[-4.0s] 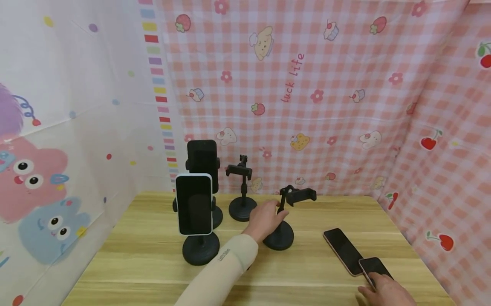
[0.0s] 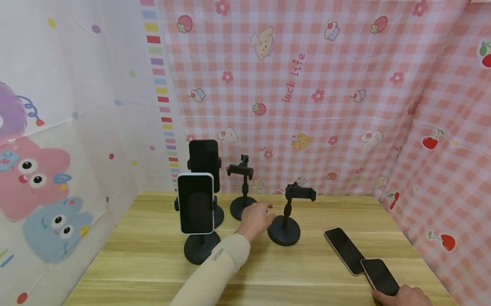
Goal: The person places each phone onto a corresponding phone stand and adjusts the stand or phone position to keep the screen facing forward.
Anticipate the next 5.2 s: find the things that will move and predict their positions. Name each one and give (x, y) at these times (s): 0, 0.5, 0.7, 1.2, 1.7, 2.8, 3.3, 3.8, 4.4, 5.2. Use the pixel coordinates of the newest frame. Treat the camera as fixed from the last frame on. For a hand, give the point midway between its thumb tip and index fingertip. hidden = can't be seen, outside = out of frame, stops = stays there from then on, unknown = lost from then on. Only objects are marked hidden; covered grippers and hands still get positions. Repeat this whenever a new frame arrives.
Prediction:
pink-edged smartphone: (381, 278) (380, 274) (377, 268) (366, 255) (350, 240) (331, 221) (321, 214) (307, 206) (302, 200) (303, 197)
left hand: (273, 207) (274, 202) (276, 200) (277, 196) (282, 192) (290, 190) (291, 190) (290, 190) (289, 192) (287, 194)
right hand: (377, 294) (374, 288) (373, 283) (362, 265) (345, 248) (324, 227) (315, 221) (301, 212) (294, 206) (297, 203)

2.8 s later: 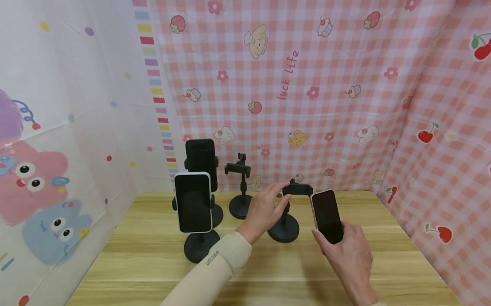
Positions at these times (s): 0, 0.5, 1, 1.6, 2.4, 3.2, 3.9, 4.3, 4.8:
pink-edged smartphone: (328, 217) (318, 210) (304, 203) (298, 197) (300, 194) stops
right hand: (321, 223) (312, 217) (298, 209) (291, 203) (294, 200) stops

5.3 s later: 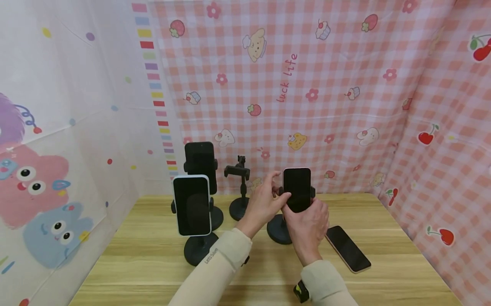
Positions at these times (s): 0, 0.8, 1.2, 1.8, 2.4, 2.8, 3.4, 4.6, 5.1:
right hand: (292, 199) (293, 198) (301, 185) stops

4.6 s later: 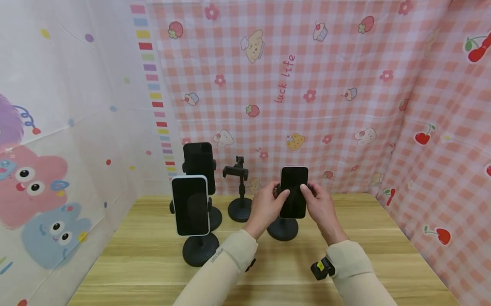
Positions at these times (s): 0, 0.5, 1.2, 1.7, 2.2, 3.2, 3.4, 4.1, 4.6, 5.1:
left hand: (283, 185) (283, 186) (282, 186) (282, 187) (281, 190) (275, 192) (268, 194) (256, 197) (245, 196) (243, 190)
right hand: (298, 182) (297, 182) (297, 183) (298, 182) (298, 183) (301, 200) (305, 210) (302, 238) (301, 248) (301, 253)

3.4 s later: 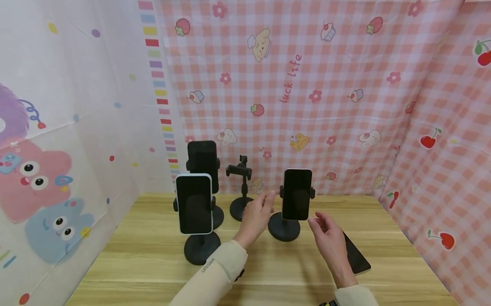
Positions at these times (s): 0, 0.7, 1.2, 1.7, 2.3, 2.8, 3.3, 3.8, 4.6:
black phone stand with round base: (244, 189) (244, 189) (244, 189) (245, 188) (246, 187) (247, 193) (249, 200) (251, 209) (254, 214)
left hand: (272, 195) (259, 197) (248, 195) (246, 189) (248, 180) (248, 184) (250, 191) (252, 200) (254, 206)
right hand: (308, 211) (305, 239) (304, 249) (304, 254) (308, 254) (309, 253) (306, 252) (305, 252) (300, 249)

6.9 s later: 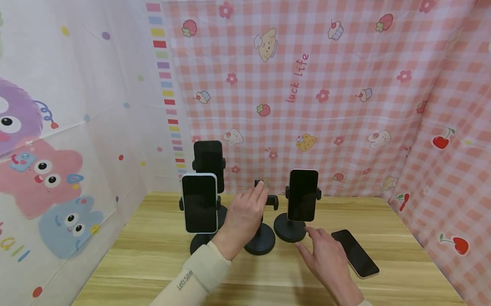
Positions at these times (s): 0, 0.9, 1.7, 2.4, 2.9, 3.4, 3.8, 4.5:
left hand: (263, 192) (263, 190) (262, 189) (265, 187) (259, 180) (255, 186) (255, 191) (253, 191)
right hand: (297, 232) (305, 238) (329, 240) (342, 247) (343, 250) stops

